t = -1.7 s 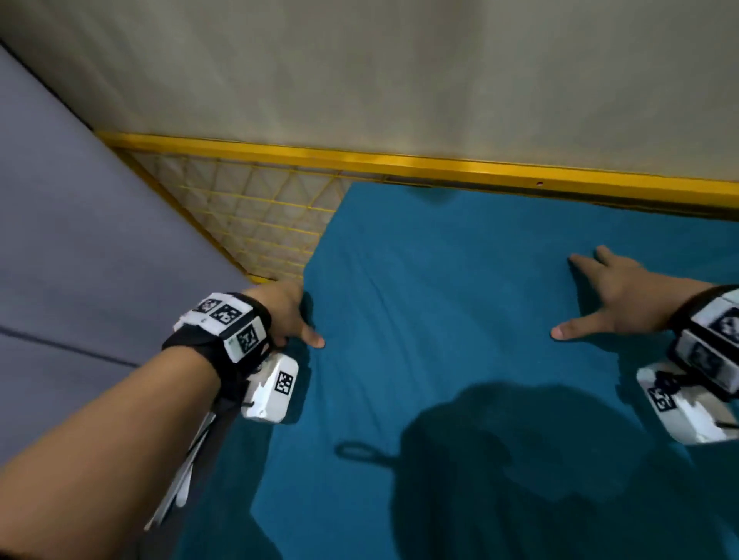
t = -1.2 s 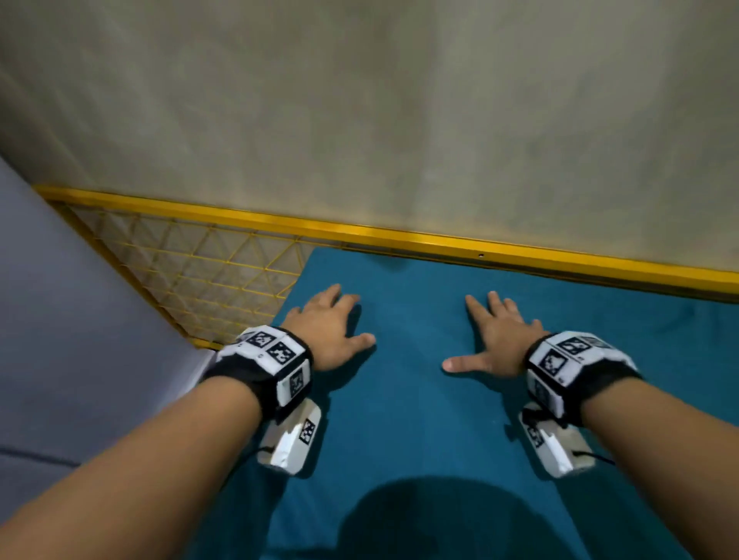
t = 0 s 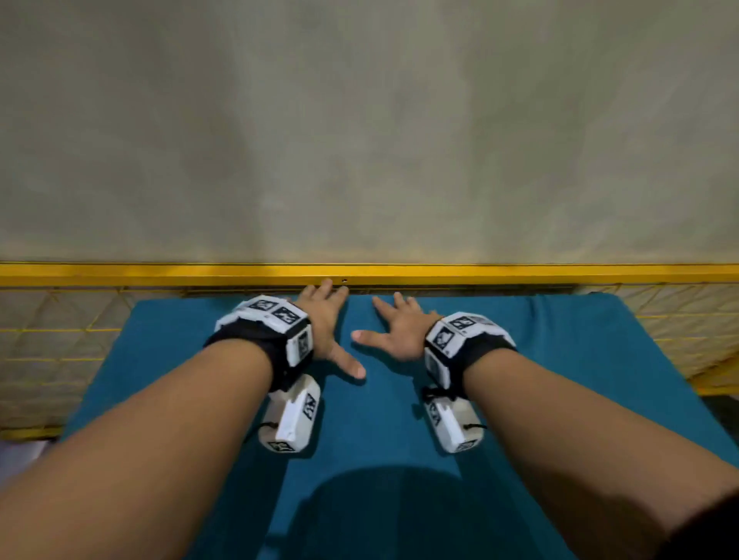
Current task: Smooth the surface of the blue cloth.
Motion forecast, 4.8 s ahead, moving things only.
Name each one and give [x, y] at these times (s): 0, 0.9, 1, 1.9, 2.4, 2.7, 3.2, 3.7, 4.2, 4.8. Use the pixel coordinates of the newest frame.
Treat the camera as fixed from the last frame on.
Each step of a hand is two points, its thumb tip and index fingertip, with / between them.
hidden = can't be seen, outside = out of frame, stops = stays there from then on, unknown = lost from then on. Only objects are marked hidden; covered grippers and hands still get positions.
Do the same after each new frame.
blue cloth: [381, 462] [444, 445] [429, 446] [452, 453] [502, 484] [524, 500] outside outside outside outside
left hand: [360, 374]/[343, 285] [446, 370]/[402, 291] [512, 378]/[479, 289] [586, 391]/[583, 301] [674, 368]/[636, 330] [658, 381]/[635, 328] outside/[737, 491] outside outside outside
right hand: [354, 338]/[378, 294] [572, 336]/[607, 296] [548, 334]/[575, 287] [575, 356]/[608, 311] [631, 396]/[654, 363] [723, 532]/outside outside outside outside unknown

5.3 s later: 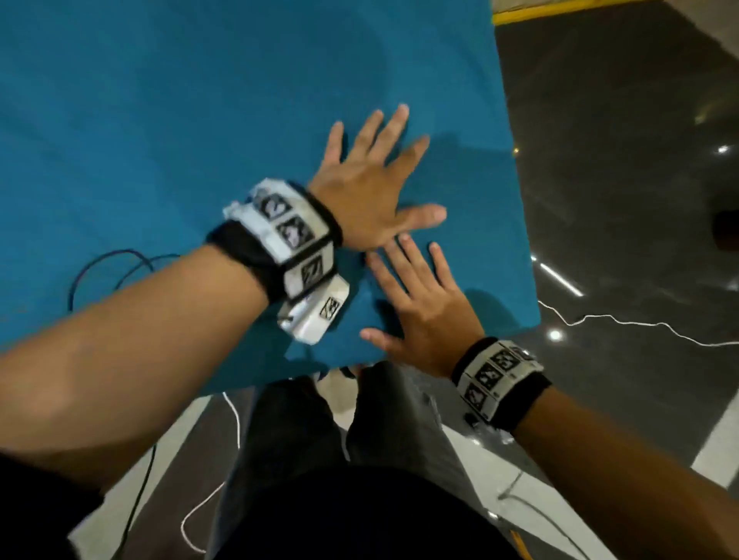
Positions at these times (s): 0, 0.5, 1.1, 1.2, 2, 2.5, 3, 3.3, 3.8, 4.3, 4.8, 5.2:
blue cloth: [219, 115] [151, 149] [96, 138] [95, 139] [9, 135] outside outside outside outside outside outside outside
left hand: [440, 210]/[422, 133] [324, 376]/[297, 290] [179, 336]/[142, 279] [161, 337]/[124, 288] outside outside outside outside outside outside outside outside
right hand: [364, 333]/[378, 262] [300, 356]/[300, 284] [190, 357]/[202, 286] [190, 359]/[200, 289] [167, 415]/[206, 292] outside outside/[14, 144] outside outside outside outside outside

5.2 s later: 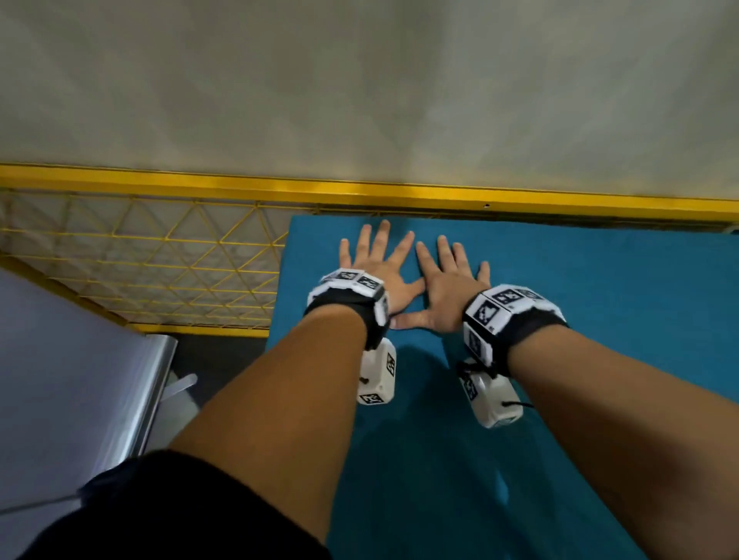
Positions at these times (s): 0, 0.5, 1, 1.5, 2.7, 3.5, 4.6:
blue cloth: [508, 410] [510, 414] [524, 424] [554, 480] outside outside outside
left hand: [431, 277]/[410, 231] [449, 294]/[429, 243] [476, 335]/[447, 261] [386, 367]/[335, 287] outside outside outside
right hand: [386, 322]/[419, 241] [422, 313]/[450, 229] [478, 304]/[508, 236] [578, 400]/[617, 308] outside outside outside

